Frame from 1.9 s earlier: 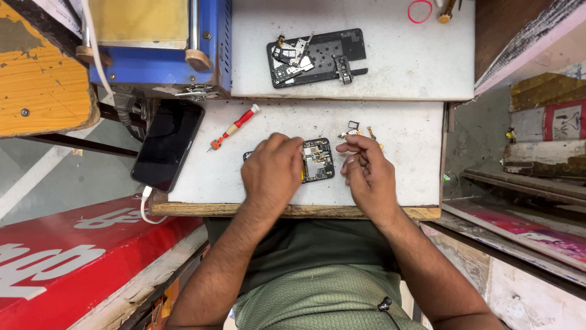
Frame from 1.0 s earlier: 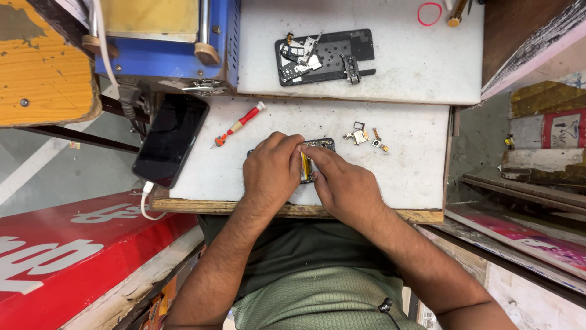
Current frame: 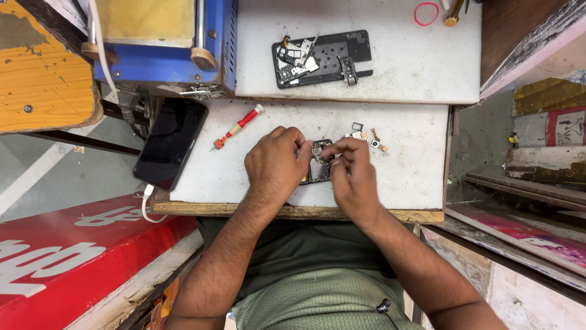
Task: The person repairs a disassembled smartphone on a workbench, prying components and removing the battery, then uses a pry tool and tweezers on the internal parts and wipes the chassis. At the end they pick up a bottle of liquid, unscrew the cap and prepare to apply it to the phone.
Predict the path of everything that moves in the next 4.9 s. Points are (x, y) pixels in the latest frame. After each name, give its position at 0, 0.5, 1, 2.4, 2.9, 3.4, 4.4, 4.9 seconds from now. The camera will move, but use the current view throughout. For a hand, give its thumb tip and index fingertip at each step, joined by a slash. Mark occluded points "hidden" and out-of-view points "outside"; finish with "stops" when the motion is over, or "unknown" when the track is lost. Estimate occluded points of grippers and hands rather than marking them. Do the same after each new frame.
phone motherboard: (319, 162) (320, 160) (321, 161) (320, 158) (320, 161) (320, 160) (314, 185) (361, 173)
left hand: (310, 145)/(299, 149) (309, 152)/(298, 148) (307, 150)/(298, 147) (309, 147)/(300, 147) (312, 148)/(301, 148) (309, 147)/(310, 144) (309, 191)/(311, 161) (294, 191)/(297, 151)
right hand: (339, 162)/(339, 146) (342, 160)/(338, 139) (339, 160)/(329, 144) (322, 183)/(315, 167) (342, 172)/(333, 146) (348, 165)/(345, 140) (333, 184)/(333, 177) (349, 171)/(351, 164)

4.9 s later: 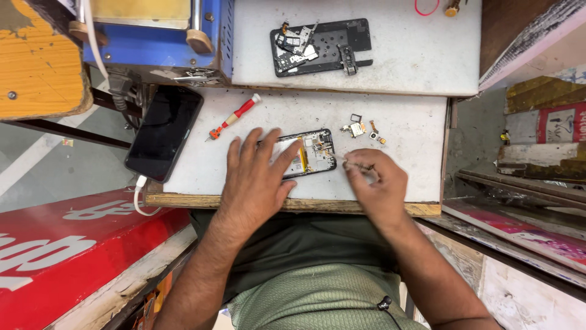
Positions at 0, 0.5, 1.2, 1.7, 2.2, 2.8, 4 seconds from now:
opened smartphone chassis: (290, 155) (272, 129) stops
phone motherboard: (359, 165) (343, 144) (328, 154) (336, 165) (339, 162) (334, 169) (345, 165)
yellow-edged phone battery: (289, 156) (265, 129) (266, 136) stops
left hand: (291, 185)/(294, 144) (310, 154)/(296, 121) (323, 161)/(319, 156) (327, 169)/(333, 149) (329, 166)/(328, 151) (326, 171)/(325, 161) (332, 169)/(333, 161)
right hand: (346, 165)/(348, 157) (352, 161)/(359, 135) (338, 165)/(338, 152) (351, 163)/(346, 151) (355, 170)/(345, 151) (338, 172)/(334, 157) (358, 169)/(356, 163)

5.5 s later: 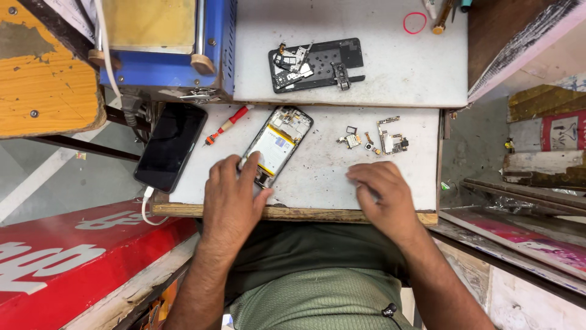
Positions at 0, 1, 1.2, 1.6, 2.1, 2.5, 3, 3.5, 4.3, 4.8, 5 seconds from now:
opened smartphone chassis: (276, 147) (293, 147) (293, 148) (293, 149) (292, 149) (292, 150) (293, 149) (300, 150) stops
yellow-edged phone battery: (273, 149) (295, 152) (298, 152) stops
left hand: (272, 195)/(254, 156) (312, 179)/(302, 160) (312, 173)/(297, 160) (313, 171)/(293, 162) (313, 172)/(293, 163) (308, 171)/(291, 162) (283, 159)/(280, 151) (264, 146)/(262, 138) (255, 154)/(253, 144) stops
right hand: (363, 184)/(352, 176) (327, 189)/(325, 180) (329, 190)/(326, 181) (329, 190)/(326, 182) (329, 190)/(326, 182) (346, 187)/(333, 179) (344, 192)/(322, 162) (326, 179)/(330, 147) (345, 170)/(338, 161) (448, 38)/(458, 2) (448, 18)/outside

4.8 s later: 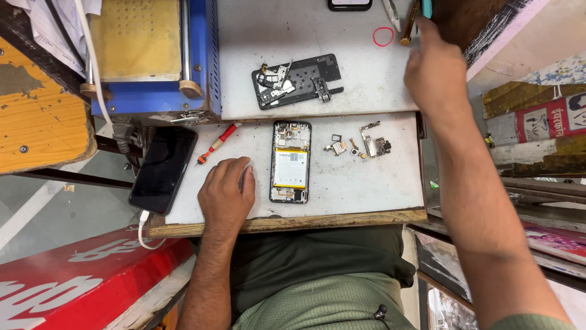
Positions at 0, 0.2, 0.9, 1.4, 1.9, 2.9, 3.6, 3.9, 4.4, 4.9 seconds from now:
flat silver metal tweezers: hidden hidden (433, 37) (277, 185) (256, 189) (280, 211) (268, 208) (272, 214) (274, 211) (278, 205)
left hand: (250, 170)/(246, 160) (250, 168)/(247, 160) (249, 163)/(247, 156) (301, 205)/(290, 195) (258, 187)/(258, 187) (290, 218)/(287, 207) (264, 205)/(275, 192) (274, 214)/(280, 199) (279, 214)/(283, 199) (280, 216)/(282, 198)
right hand: (416, 46)/(420, 14) (414, 29)/outside (447, 60)/(448, 50) (317, 196)/(307, 189) (300, 181)/(289, 163) (291, 190)/(279, 164) (285, 189)/(277, 155) (288, 183)/(280, 152) (292, 187)/(278, 163) (290, 185)/(278, 160)

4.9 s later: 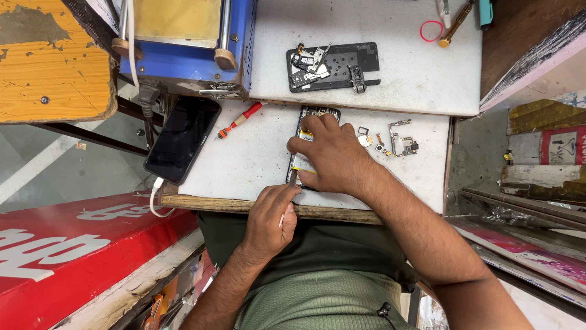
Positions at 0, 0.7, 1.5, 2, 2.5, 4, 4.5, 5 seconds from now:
yellow-edged phone battery: (306, 154) (306, 155) (315, 155) (369, 167) (441, 96) (442, 78) stops
flat silver metal tweezers: (289, 194) (287, 189) (292, 179) (270, 165) (255, 138) (292, 168) stops
left hand: (291, 205)/(295, 188) (283, 187)/(289, 178) (292, 199)/(297, 180) (272, 183)/(275, 162) (265, 170)/(266, 150) (282, 196)/(287, 167) (293, 198)/(292, 169) (292, 195)/(294, 167)
right hand: (305, 176)/(295, 148) (305, 175)/(297, 147) (306, 175)/(302, 142) (366, 189)/(387, 137) (439, 94)/(471, 55) (308, 199)/(308, 176) stops

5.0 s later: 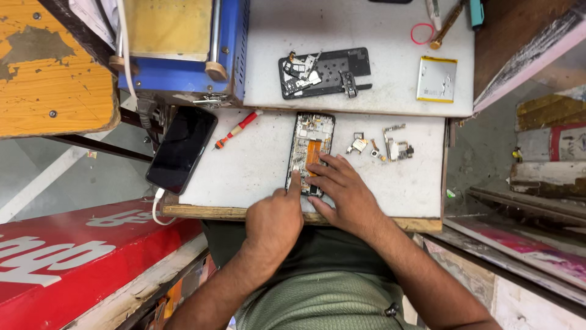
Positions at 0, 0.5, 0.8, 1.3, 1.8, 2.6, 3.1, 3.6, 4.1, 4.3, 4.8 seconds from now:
opened smartphone chassis: (309, 153) (309, 155) (309, 156) (310, 154) (306, 157) (300, 155) (293, 167) stops
flat silver metal tweezers: (296, 172) (294, 171) (297, 176) (241, 148) stops
small metal bit: hidden hidden hidden hidden (209, 105) (253, 170) hidden hidden hidden hidden hidden
left hand: (293, 198)/(294, 170) (292, 196)/(294, 169) (295, 198)/(296, 172) (241, 152)/(225, 133) (215, 108)/(200, 101) (249, 173)/(250, 165) (275, 168)/(280, 158) (282, 173)/(287, 160) (284, 178)/(288, 164) (285, 178)/(290, 166) (292, 179)/(295, 165)
right hand: (312, 201)/(309, 180) (311, 201)/(307, 181) (311, 202)/(307, 182) (311, 201)/(307, 183) (308, 205)/(303, 184) (321, 176)/(268, 158) (308, 182)/(305, 153) outside (314, 200)/(312, 162) (300, 190)/(290, 144) (301, 192)/(297, 147)

